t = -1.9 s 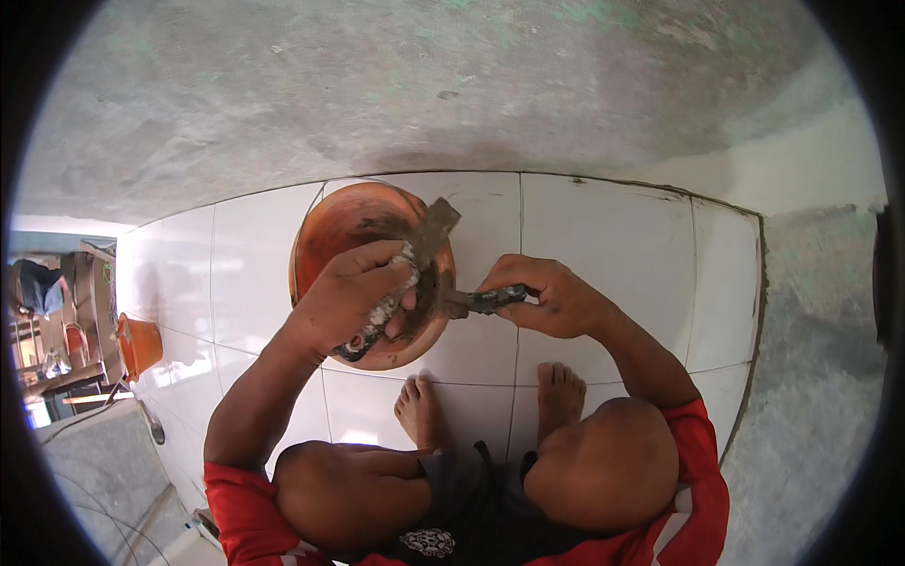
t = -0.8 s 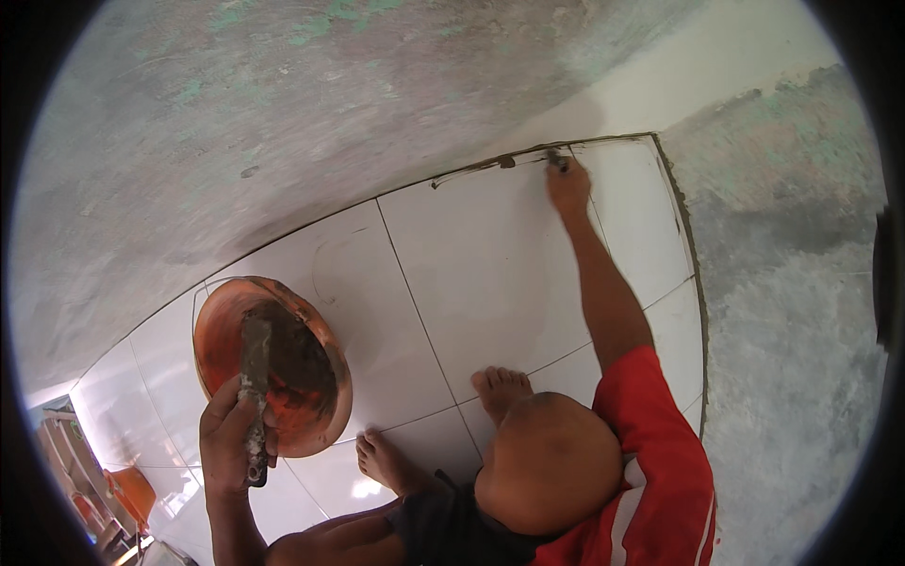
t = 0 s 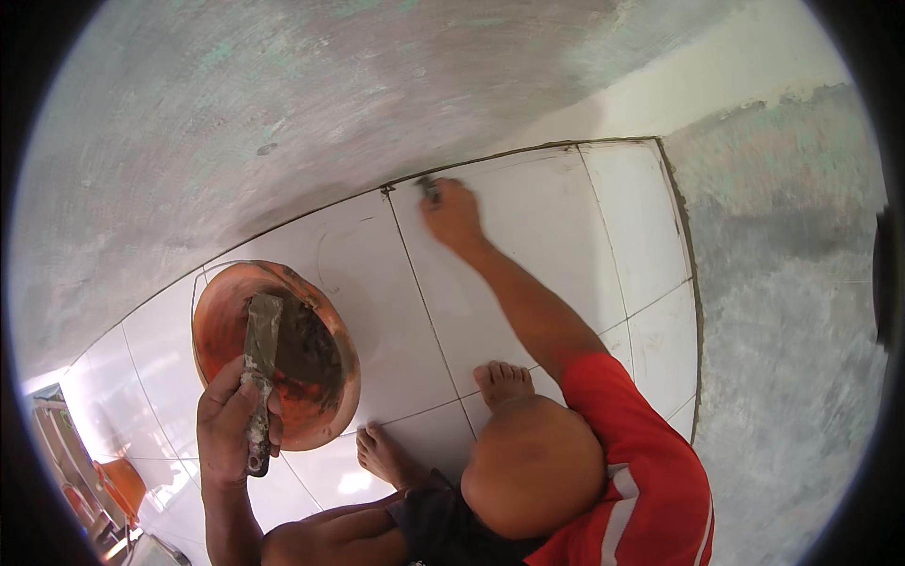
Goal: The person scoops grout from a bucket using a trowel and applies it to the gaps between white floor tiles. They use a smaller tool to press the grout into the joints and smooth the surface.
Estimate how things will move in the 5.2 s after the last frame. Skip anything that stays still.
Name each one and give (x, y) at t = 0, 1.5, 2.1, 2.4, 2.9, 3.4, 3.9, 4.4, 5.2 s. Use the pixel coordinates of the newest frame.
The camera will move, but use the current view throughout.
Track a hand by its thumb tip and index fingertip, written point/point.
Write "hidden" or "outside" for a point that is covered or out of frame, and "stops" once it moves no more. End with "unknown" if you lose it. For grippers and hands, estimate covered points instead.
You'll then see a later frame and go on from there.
narrow metal putty knife: (259, 379) (252, 374) (272, 371) (294, 370) (289, 390) (300, 390) (304, 384) (274, 377) (263, 372)
small dark grout spreader: (428, 190) (448, 178) (350, 213) (320, 266) (331, 332) (337, 307) (357, 295) (412, 299) (485, 226)
left hand: (247, 382)/(266, 364) (240, 375)/(257, 357) (259, 370)/(279, 357) (287, 363)/(314, 359) (280, 373)/(301, 364) (284, 375)/(312, 360) (302, 380)/(320, 385) (270, 377)/(286, 368) (257, 375)/(270, 363)
right hand: (426, 195)/(435, 193) (444, 181)/(454, 180) (347, 226)/(344, 213) (335, 286)/(314, 254) (362, 344)/(321, 322) (361, 316)/(338, 304) (394, 307)/(356, 287) (433, 306)/(411, 291) (493, 236)/(486, 224)

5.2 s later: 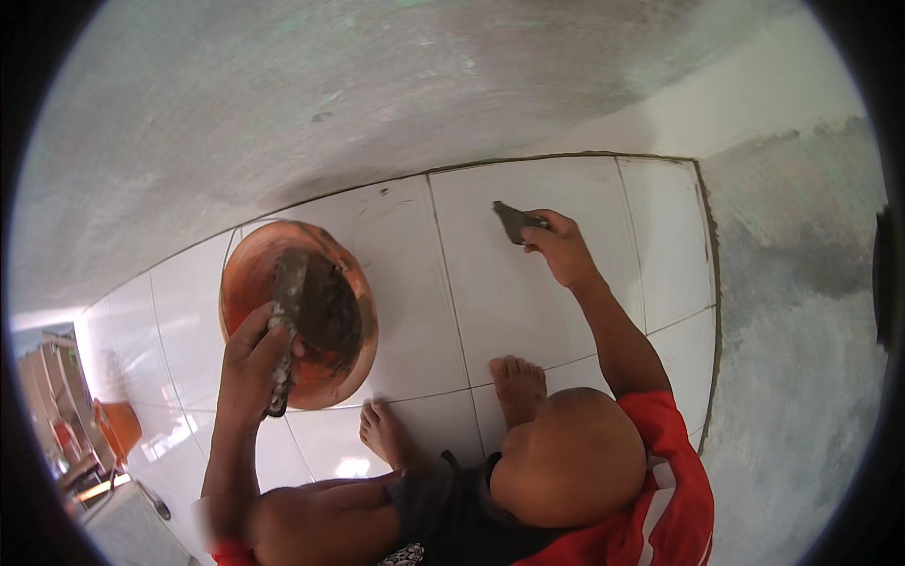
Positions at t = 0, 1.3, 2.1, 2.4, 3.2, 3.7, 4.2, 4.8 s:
narrow metal putty knife: (286, 325) (287, 327) (311, 326) (314, 322) (308, 303) (274, 297) (216, 340) (205, 342)
small dark grout spreader: (518, 222) (434, 188) (382, 261) (377, 268) (361, 270) (446, 211) (469, 214) (445, 233)
orange bucket of grout: (298, 314) (298, 314) (298, 314) (298, 314) (298, 314) (298, 314) (298, 314) (272, 323)
left hand: (280, 326)/(294, 318) (281, 329)/(296, 320) (314, 303)/(322, 310) (317, 301)/(326, 300) (321, 321)/(309, 275) (275, 319)/(256, 277) (225, 332)/(228, 323) (230, 361)/(232, 331)
right hand: (524, 232)/(518, 221) (451, 205)/(434, 195) (396, 283)/(378, 252) (392, 288)/(374, 260) (383, 270)/(364, 267) (474, 213)/(452, 205) (475, 232)/(471, 215) (467, 246)/(450, 228)

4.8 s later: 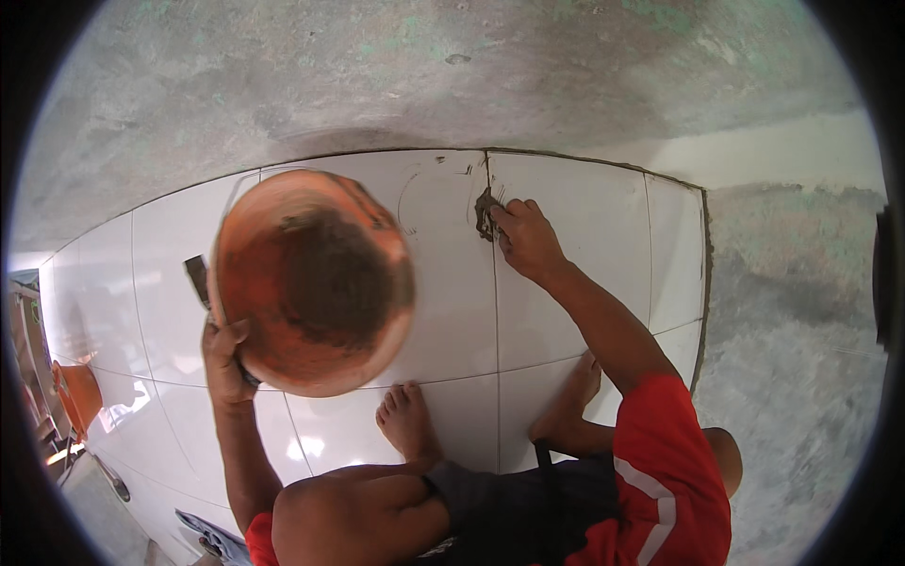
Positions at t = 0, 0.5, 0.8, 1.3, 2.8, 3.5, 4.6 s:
narrow metal putty knife: (206, 300) (167, 360) (243, 417) (395, 407) (401, 401) (402, 404) (396, 397)
small dark grout spreader: (491, 212) (492, 209) (508, 228) (501, 205) (501, 297) (516, 191) (472, 351)
orange bucket of grout: (311, 283) (198, 281) stops
left hand: (239, 326)/(240, 289) (159, 345)/(173, 329) (229, 402)/(240, 395) (407, 425)/(402, 410) (412, 422)/(409, 413) (413, 422)/(412, 416) (411, 412)/(409, 406)
right hand: (511, 228)/(497, 208) (512, 221)/(494, 207) (524, 239)/(515, 222) (521, 209)/(505, 191) (515, 317)/(508, 298) (519, 207)/(519, 193) (488, 359)/(483, 348)

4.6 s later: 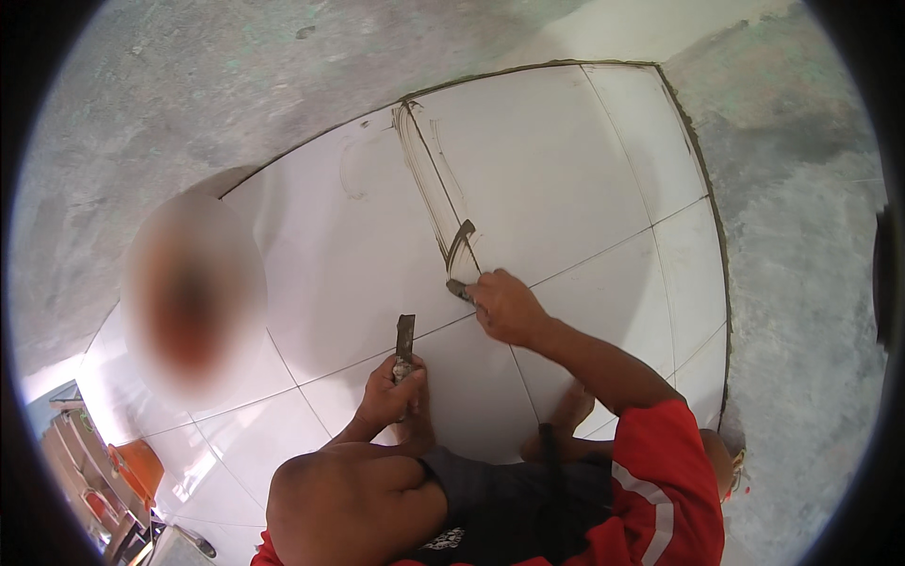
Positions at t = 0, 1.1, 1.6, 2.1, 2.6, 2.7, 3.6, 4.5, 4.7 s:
narrow metal putty knife: (403, 361) (403, 358) (402, 361) (402, 358) (397, 360) (394, 359) (397, 362) (416, 308) (417, 301)
small dark grout spreader: (462, 291) (481, 222) (424, 196) (496, 285) (466, 303) (471, 296) (451, 317) (517, 220) (460, 230)
left hand: (421, 371)/(420, 367) (421, 370)/(421, 366) (420, 372)/(420, 368) (420, 370)/(419, 366) (415, 369)/(414, 363) (413, 369)/(413, 363) (412, 378)/(412, 369) (418, 314)/(426, 304) (413, 299)/(428, 293)
right hand: (482, 295)/(472, 284) (497, 239)/(488, 224) (448, 201)/(444, 201) (518, 308)/(508, 302) (483, 320)/(483, 317) (485, 316)/(486, 311) (464, 333)/(459, 312) (529, 230)/(517, 212) (464, 255)/(461, 228)

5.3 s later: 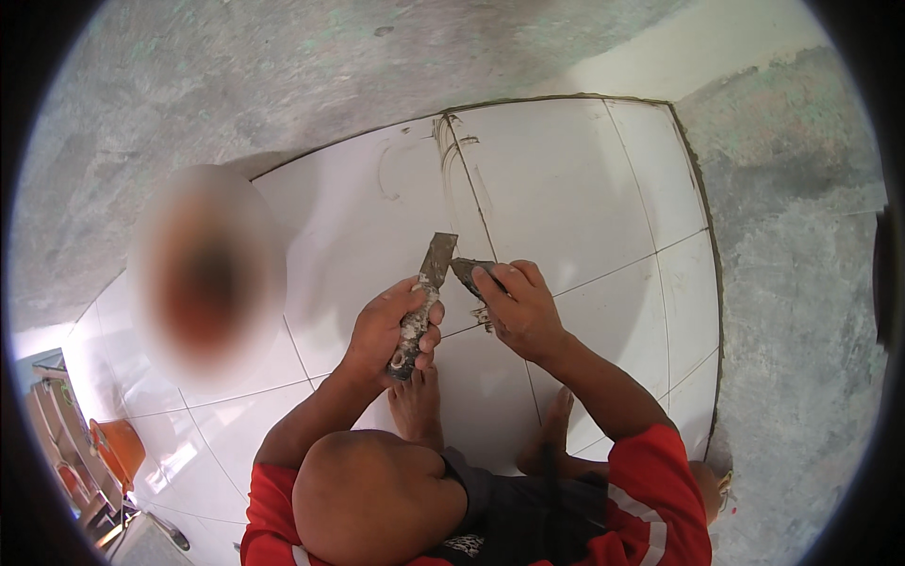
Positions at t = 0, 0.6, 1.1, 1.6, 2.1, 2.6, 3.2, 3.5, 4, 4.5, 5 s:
narrow metal putty knife: (423, 300) (428, 302) (392, 284) (395, 293) (412, 272) (452, 302) (469, 322) (469, 321) (473, 310) (466, 316) (463, 310)
small dark grout spreader: (475, 276) (474, 257) (542, 328) (584, 367) (627, 301) (613, 271) (657, 253) (649, 258) (574, 295) (611, 268) (552, 298)
left hand: (419, 288)/(436, 287) (431, 301)/(445, 293) (391, 279)/(403, 270) (397, 295)/(405, 288) (414, 284)/(420, 272) (455, 315)/(455, 297) (470, 335)/(468, 327) (472, 335)/(470, 325) (476, 325)/(475, 311) (467, 332)/(465, 321) (469, 323)/(466, 314)
right hand: (492, 298)/(479, 272) (500, 270)/(476, 255) (558, 337)/(541, 324) (593, 381)/(583, 363) (628, 311)/(626, 301) (620, 289)/(621, 275) (653, 268)/(653, 261) (650, 272)/(651, 265) (586, 306)/(586, 301) (604, 282)/(605, 280) (556, 319)/(556, 312)

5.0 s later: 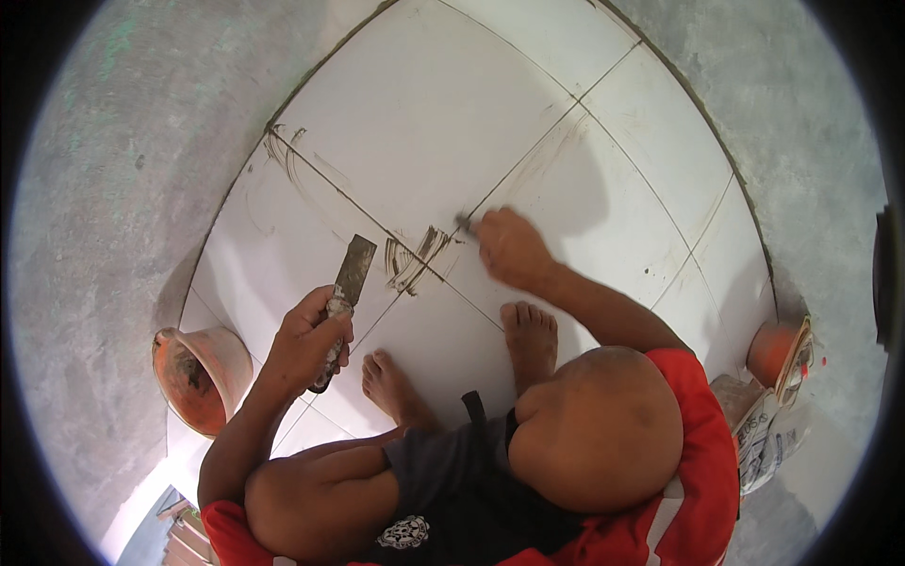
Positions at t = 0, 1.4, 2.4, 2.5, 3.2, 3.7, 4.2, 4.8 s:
narrow metal putty knife: (339, 307) (266, 231) (394, 123) (393, 126) (398, 135) (400, 135) stops
small dark grout spreader: (468, 225) (430, 178) (646, 63) (646, 60) (610, 20) outside outside outside
left hand: (346, 318)/(350, 305) (259, 222)/(276, 217) (398, 121)/(402, 121) (396, 124)/(401, 123) (400, 136)/(403, 133) (402, 136)/(408, 134) stops
right hand: (486, 243)/(480, 237) (464, 192)/(433, 169) (645, 64)/(649, 68) (642, 60)/(647, 64) (605, 20)/(610, 22) outside outside outside

